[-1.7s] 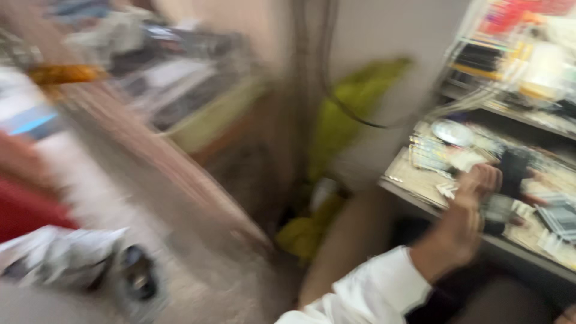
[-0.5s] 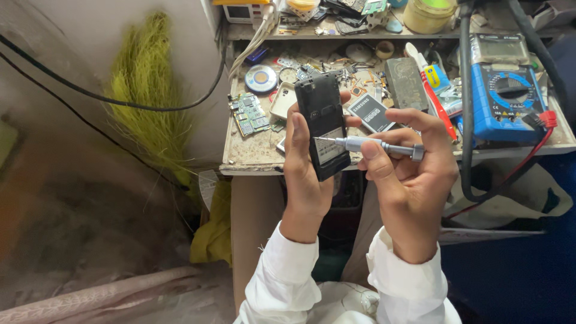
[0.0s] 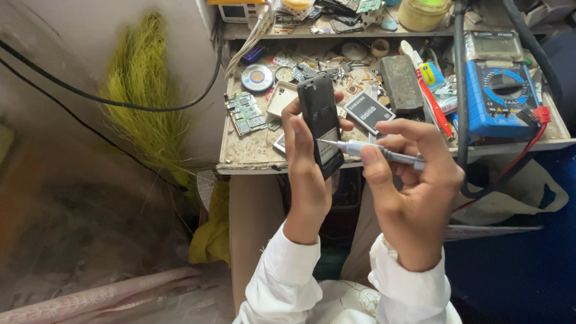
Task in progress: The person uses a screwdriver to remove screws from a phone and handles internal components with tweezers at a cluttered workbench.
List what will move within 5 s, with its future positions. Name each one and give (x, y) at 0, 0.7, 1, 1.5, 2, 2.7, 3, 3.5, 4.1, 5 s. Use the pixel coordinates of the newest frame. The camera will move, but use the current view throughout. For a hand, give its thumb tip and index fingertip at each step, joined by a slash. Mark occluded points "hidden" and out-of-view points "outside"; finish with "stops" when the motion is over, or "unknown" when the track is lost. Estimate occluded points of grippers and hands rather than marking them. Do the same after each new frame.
silver precision screwdriver: (373, 151) (385, 153) (387, 153) (387, 149) (383, 146) (381, 143) (381, 138) (377, 138) (375, 123) (373, 126)
left hand: (288, 119)/(315, 94) (301, 120)/(323, 101) (304, 120)/(326, 101) (305, 118)/(327, 99) (298, 118)/(323, 100) (305, 109)/(327, 96) (303, 105)/(327, 93) (300, 107)/(324, 91) (296, 104)/(327, 92) (294, 111)/(320, 99)
right hand: (367, 147)/(383, 128) (373, 140)/(386, 129) (373, 150)/(389, 125) (364, 158)/(389, 121) (362, 149)/(381, 111) (362, 148)/(385, 107) (367, 140)/(387, 107) (371, 126)/(383, 111) (355, 124)/(368, 92) (350, 128)/(364, 97)

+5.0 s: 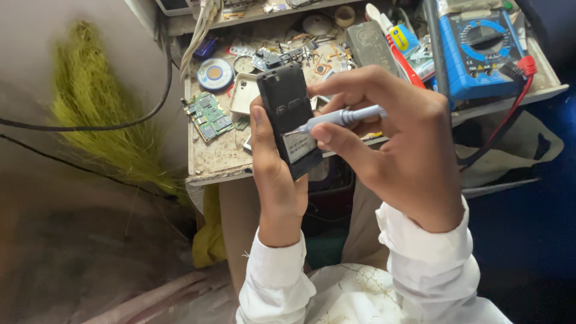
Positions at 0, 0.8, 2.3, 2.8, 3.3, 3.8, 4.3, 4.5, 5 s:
silver precision screwdriver: (337, 119) (341, 125) (332, 142) (343, 141) (372, 136) (335, 101) (344, 144) (344, 145) (362, 130)
left hand: (252, 111)/(281, 90) (247, 113)/(286, 88) (254, 116)/(279, 103) (264, 114)/(288, 102) (261, 114)/(286, 95) (256, 120)/(276, 93) (263, 122)/(281, 94) (274, 120)/(289, 98) (254, 126)/(268, 96)
right hand: (311, 125)/(321, 85) (326, 127)/(341, 96) (315, 141)/(328, 133) (326, 151)/(334, 110) (364, 131)/(375, 113) (339, 113)/(330, 89) (293, 144)/(314, 123) (300, 145)/(315, 122) (323, 129)/(335, 99)

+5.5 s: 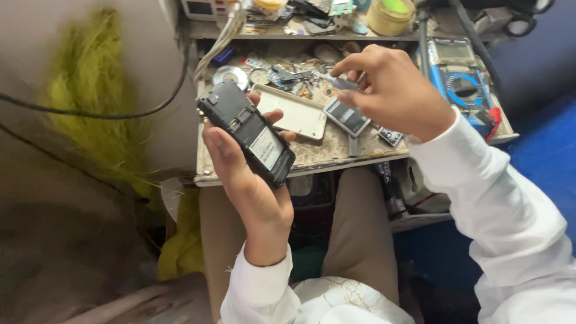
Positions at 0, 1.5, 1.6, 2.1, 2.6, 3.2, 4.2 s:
black smartphone without back cover: (247, 133) (264, 135) (264, 134) (276, 136) (286, 138) stops
metal tweezers: hidden hidden hidden (412, 116) (328, 172) stops
left hand: (212, 131)/(229, 98) (227, 133)/(246, 101) (231, 133)/(248, 102) (243, 132)/(266, 106) (258, 136)/(272, 110) (262, 135)/(272, 110) (262, 137)/(274, 110)
right hand: (344, 95)/(338, 74) (404, 108)/(415, 109) (409, 101)/(417, 107) (414, 101)/(405, 96) (325, 176)/(321, 160) (324, 182)/(328, 163) (325, 177)/(328, 165)

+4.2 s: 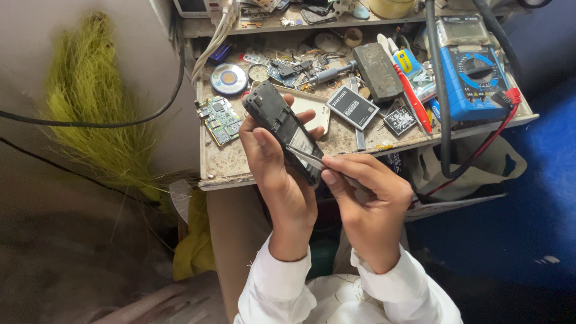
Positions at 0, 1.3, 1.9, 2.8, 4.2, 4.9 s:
black smartphone without back cover: (284, 131) (285, 131) (285, 131) (293, 131) (254, 123) (258, 122)
metal tweezers: (328, 167) (328, 167) (329, 167) (339, 168) (292, 158) (292, 154)
left hand: (254, 134)/(267, 105) (257, 135)/(268, 103) (258, 135)/(269, 105) (268, 136)/(273, 103) (222, 139)/(237, 100) (227, 138)/(240, 101)
right hand: (324, 172)/(327, 158) (324, 174)/(330, 158) (325, 173)/(329, 159) (327, 168)/(332, 156) (279, 157)/(283, 145) (289, 151)/(291, 144)

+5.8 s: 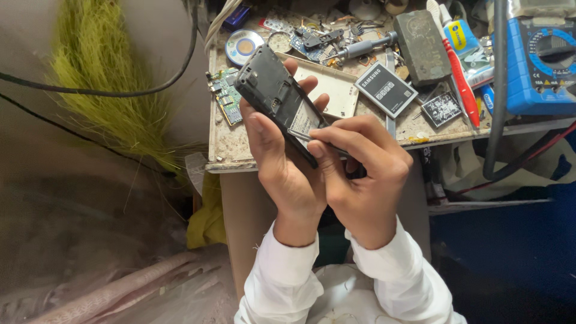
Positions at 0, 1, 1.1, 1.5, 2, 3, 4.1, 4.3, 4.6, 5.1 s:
black smartphone without back cover: (283, 103) (309, 109) (313, 110) (336, 124) (325, 104) (317, 112) (341, 116) stops
metal tweezers: (324, 145) (331, 130) (332, 129) (366, 126) (392, 172) (391, 175) (402, 170) (405, 171) (399, 169) (411, 175)
left hand: (250, 118)/(265, 76) (283, 103)/(304, 73) (287, 99)/(316, 75) (301, 102)/(340, 86) (306, 136)/(283, 68) (335, 159)/(267, 92) (350, 164)/(293, 85) (351, 165)/(294, 87) (352, 164)/(294, 88) (361, 163)/(298, 90)
right hand: (314, 141)/(318, 129) (351, 128)/(340, 115) (354, 125)/(343, 114) (363, 119)/(365, 112) (363, 156)/(364, 137) (364, 161)/(370, 147) (374, 167)/(390, 152) (377, 168)/(393, 156) (377, 166)/(394, 156) (379, 164)/(396, 148)

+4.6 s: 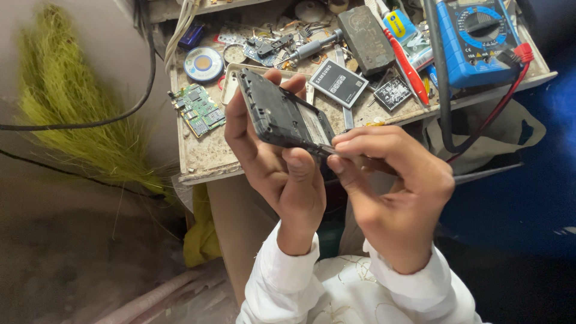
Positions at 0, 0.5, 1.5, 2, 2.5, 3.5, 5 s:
black smartphone without back cover: (287, 115) (289, 115) (298, 114) (318, 116) (328, 115) (321, 117) (310, 112)
metal tweezers: (353, 157) (362, 161) (366, 160) (367, 161) (375, 162) hidden (426, 164)
left hand: (296, 158)/(245, 96) (303, 156)/(248, 98) (311, 159)/(259, 94) (319, 160)/(279, 92) (338, 154)/(296, 91) (314, 148)/(280, 87) (276, 123)/(301, 86)
right hand: (333, 156)/(345, 145) (334, 155)/(343, 138) (343, 158)/(345, 143) (363, 158)/(357, 144) (375, 162)/(370, 142) (384, 144)/(366, 105) (374, 149)/(366, 120)

